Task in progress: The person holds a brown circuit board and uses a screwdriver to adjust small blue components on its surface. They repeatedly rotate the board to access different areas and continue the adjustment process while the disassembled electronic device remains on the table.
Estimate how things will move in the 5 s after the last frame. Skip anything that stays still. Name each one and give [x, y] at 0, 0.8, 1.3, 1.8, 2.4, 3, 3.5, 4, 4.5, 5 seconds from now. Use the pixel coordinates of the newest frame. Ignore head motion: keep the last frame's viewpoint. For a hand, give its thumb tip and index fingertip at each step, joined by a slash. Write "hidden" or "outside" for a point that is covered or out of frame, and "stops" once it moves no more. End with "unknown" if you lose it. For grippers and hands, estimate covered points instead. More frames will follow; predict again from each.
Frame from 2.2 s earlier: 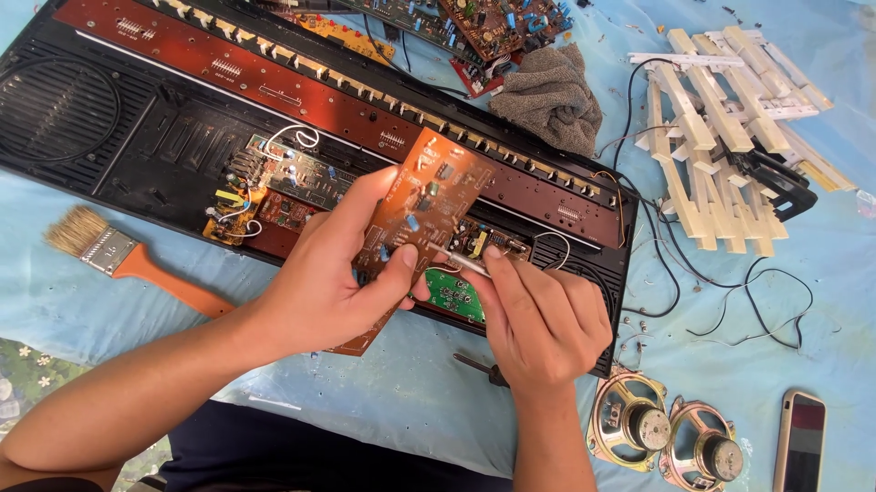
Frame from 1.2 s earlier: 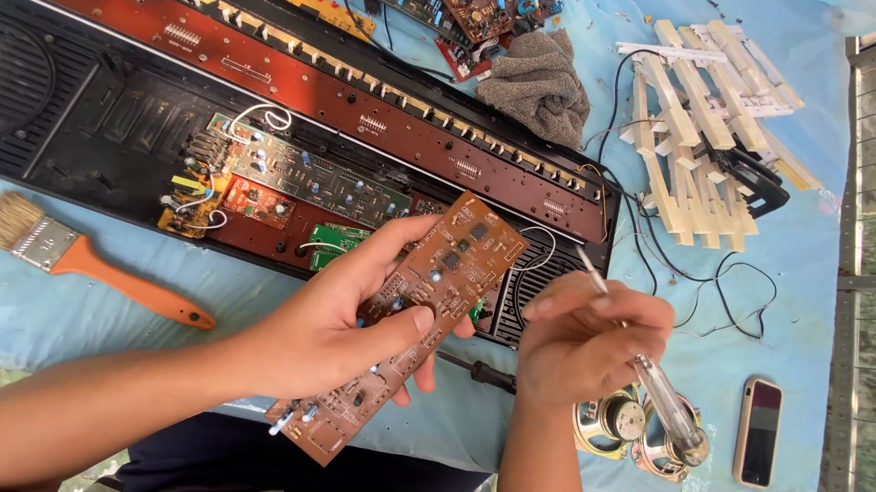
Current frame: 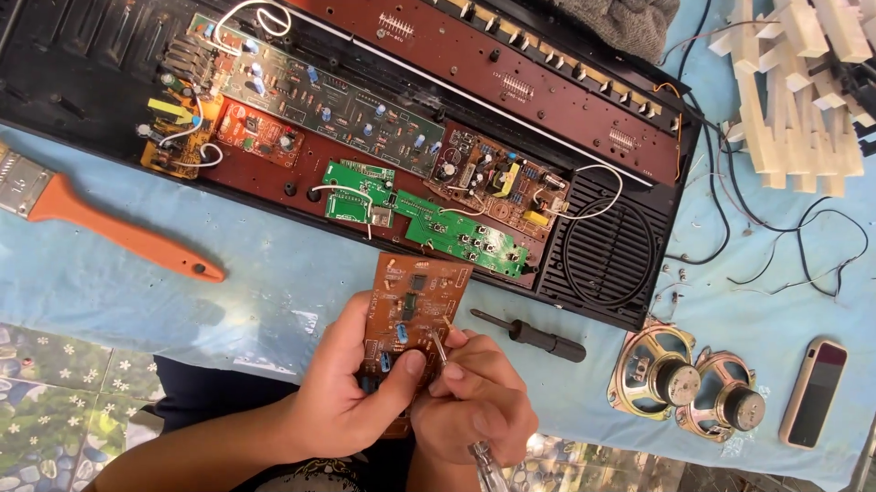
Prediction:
right hand: [497, 425]/[453, 384] [490, 428]/[465, 392] [497, 422]/[467, 386] [497, 419]/[459, 381] [492, 412]/[457, 376] [487, 411]/[454, 368] [488, 399]/[450, 365] [505, 400]/[463, 373] [500, 392]/[455, 372] [508, 398]/[462, 378]

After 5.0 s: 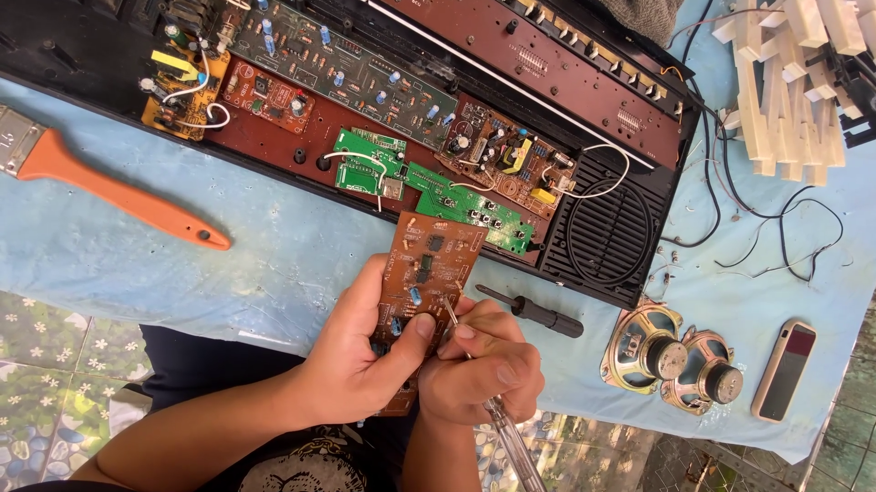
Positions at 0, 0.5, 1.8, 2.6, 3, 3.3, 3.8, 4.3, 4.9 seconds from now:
right hand: [519, 366]/[469, 349] [528, 359]/[470, 352] [507, 377]/[458, 355] [528, 383]/[468, 356] [528, 384]/[469, 359] [524, 387]/[477, 363] [512, 386]/[472, 358] [526, 384]/[474, 362] [525, 374]/[466, 357]

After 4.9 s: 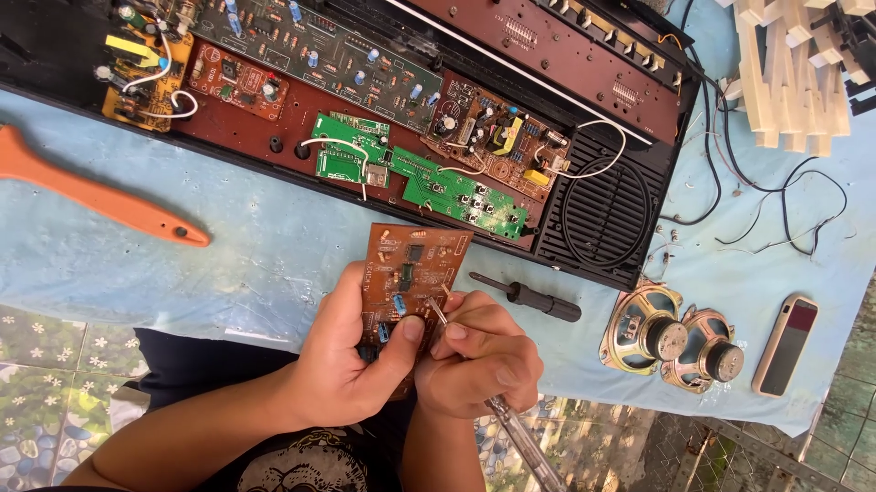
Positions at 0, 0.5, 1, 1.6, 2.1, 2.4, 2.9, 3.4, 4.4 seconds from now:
long brown circuit board: [404, 309] [409, 305] [415, 307] [419, 308] [423, 309] [422, 308] [420, 312] stops
clear-handled screwdriver: [494, 400] [502, 385] [501, 386] [518, 382] [518, 384] [516, 383] [513, 394] [489, 406] [485, 408]
left hand: [417, 323]/[420, 273] [417, 316]/[430, 269] [421, 314]/[436, 271] [429, 315]/[443, 276] [435, 318]/[448, 279] [432, 318]/[446, 279] [432, 319]/[448, 279] [425, 319]/[440, 270] [423, 320]/[434, 275]
right hand: [519, 364]/[459, 348] [522, 342]/[472, 337] [512, 337]/[470, 332] [523, 322]/[475, 329] [527, 338]/[477, 331] [524, 331]/[476, 331] [527, 344]/[476, 342] [506, 359]/[463, 337] [498, 367]/[461, 339]

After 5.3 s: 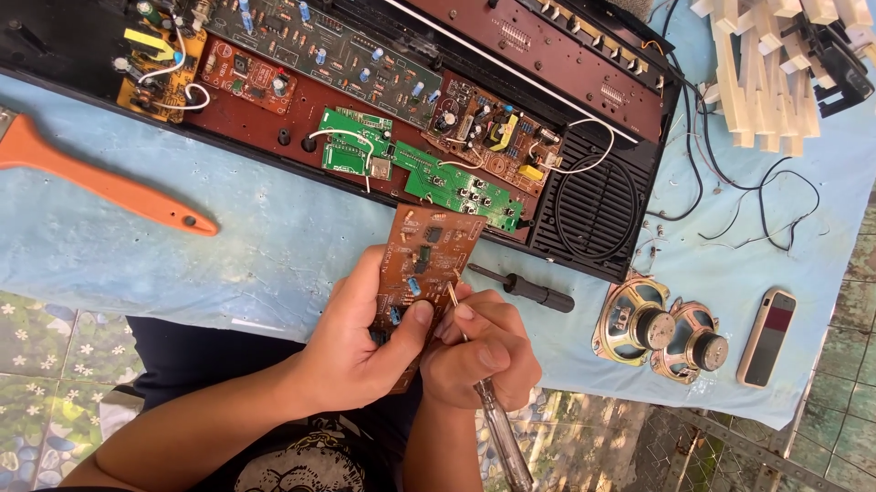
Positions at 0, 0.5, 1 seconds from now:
long brown circuit board: [418, 297] [418, 310] [415, 330]
clear-handled screwdriver: [485, 388] [484, 393] [509, 395]
left hand: [427, 306]/[436, 263] [430, 314]/[440, 275] [433, 322]/[448, 273]
right hand: [499, 353]/[461, 325] [501, 331]/[462, 320] [519, 333]/[469, 335]

